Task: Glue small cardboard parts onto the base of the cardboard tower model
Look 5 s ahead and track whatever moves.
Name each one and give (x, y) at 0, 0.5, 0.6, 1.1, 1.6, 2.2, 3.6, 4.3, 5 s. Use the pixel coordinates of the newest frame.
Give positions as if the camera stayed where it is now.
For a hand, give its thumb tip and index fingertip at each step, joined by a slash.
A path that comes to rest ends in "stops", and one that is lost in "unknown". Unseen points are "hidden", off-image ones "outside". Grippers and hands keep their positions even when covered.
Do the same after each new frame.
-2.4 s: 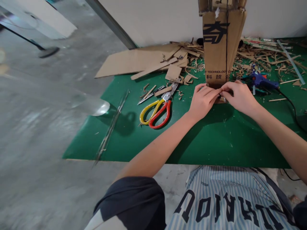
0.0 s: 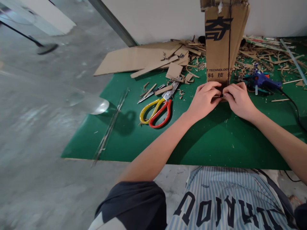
blue hot glue gun: (263, 80) (263, 80) (263, 80) (263, 80) (263, 80) (263, 80) (258, 80) (267, 76) (242, 107)
left hand: (218, 97)/(221, 97) (217, 94)/(220, 97) (216, 94)/(218, 98) (214, 93)/(216, 96) (215, 89)/(217, 92) (218, 97)/(219, 98) (215, 95)/(218, 91) (215, 93)/(216, 93) (212, 94)/(213, 91)
right hand: (225, 93)/(222, 98) (225, 94)/(221, 97) (225, 95)/(221, 98) (226, 100)/(218, 107) (227, 101)/(221, 104) (229, 95)/(225, 93) (257, 85)/(263, 80) (264, 85)/(267, 72) (239, 107)/(239, 103)

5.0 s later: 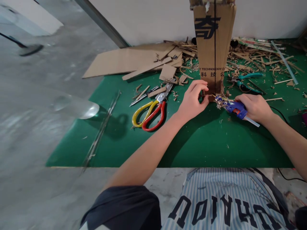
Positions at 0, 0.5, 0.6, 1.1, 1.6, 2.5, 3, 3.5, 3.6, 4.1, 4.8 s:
blue hot glue gun: (236, 108) (237, 106) (238, 106) (232, 106) (231, 106) (233, 105) (238, 106) (243, 103) (240, 103) (234, 104) (241, 108)
right hand: (233, 108)/(233, 103) (235, 106)/(234, 101) (235, 106)/(233, 101) (233, 107)/(230, 101) (233, 108)/(230, 101) (234, 109)/(231, 101) (237, 109)/(233, 101) (238, 107)/(237, 98) (236, 107)/(235, 99) (233, 109)/(231, 101) (240, 109)/(238, 103)

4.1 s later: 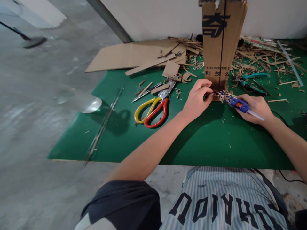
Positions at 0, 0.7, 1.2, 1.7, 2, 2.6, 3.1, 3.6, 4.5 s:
blue hot glue gun: (237, 103) (245, 108) (262, 96) (284, 84) (280, 86) (272, 86) (264, 86) (261, 87) (261, 87)
left hand: (211, 93)/(211, 95) (211, 93)/(210, 95) (212, 94)/(212, 95) (213, 94)/(213, 95) (214, 95)/(215, 95) (214, 95)/(216, 97) (215, 95)/(217, 96) stops
right hand: (236, 108)/(235, 100) (244, 109)/(242, 103) (256, 101)/(259, 90) (268, 89)/(277, 81) (265, 89)/(274, 82) (262, 91)/(268, 82) (261, 95)/(270, 81) (248, 102)/(244, 87) (228, 105)/(221, 96)

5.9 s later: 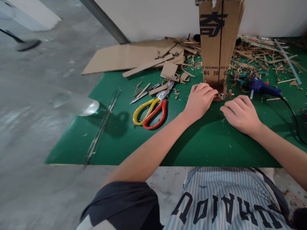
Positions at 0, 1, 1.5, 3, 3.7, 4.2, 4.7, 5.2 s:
blue hot glue gun: (260, 86) (260, 86) (260, 86) (243, 113) (236, 114) stops
right hand: (226, 108)/(222, 111) (223, 108)/(220, 101) (223, 107)/(220, 97) (245, 111)/(245, 103) (241, 116)/(244, 112) (241, 116)/(244, 113) (241, 115)/(242, 110) (239, 117)/(241, 111)

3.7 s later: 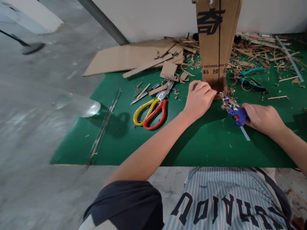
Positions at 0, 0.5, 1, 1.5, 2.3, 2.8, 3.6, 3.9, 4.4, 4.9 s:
blue hot glue gun: (237, 114) (237, 114) (238, 114) (236, 114) (264, 90) (259, 93) (258, 93) (258, 94) (250, 104) (241, 110)
left hand: (215, 92)/(216, 95) (215, 92)/(216, 96) (215, 93)/(215, 95) (215, 92)/(214, 96) (213, 93)/(222, 92) (213, 93)/(221, 93) (214, 94)/(217, 100) (217, 97)/(214, 98) (216, 93)/(216, 94) (216, 92)/(216, 94)
right hand: (242, 115)/(244, 111) (241, 116)/(244, 112) (242, 115)/(242, 109) (240, 116)/(242, 110) (255, 93)/(259, 88) (252, 97)/(255, 91) (252, 98)/(254, 89) (252, 98)/(254, 90) (248, 110)/(245, 98) (243, 113)/(242, 107)

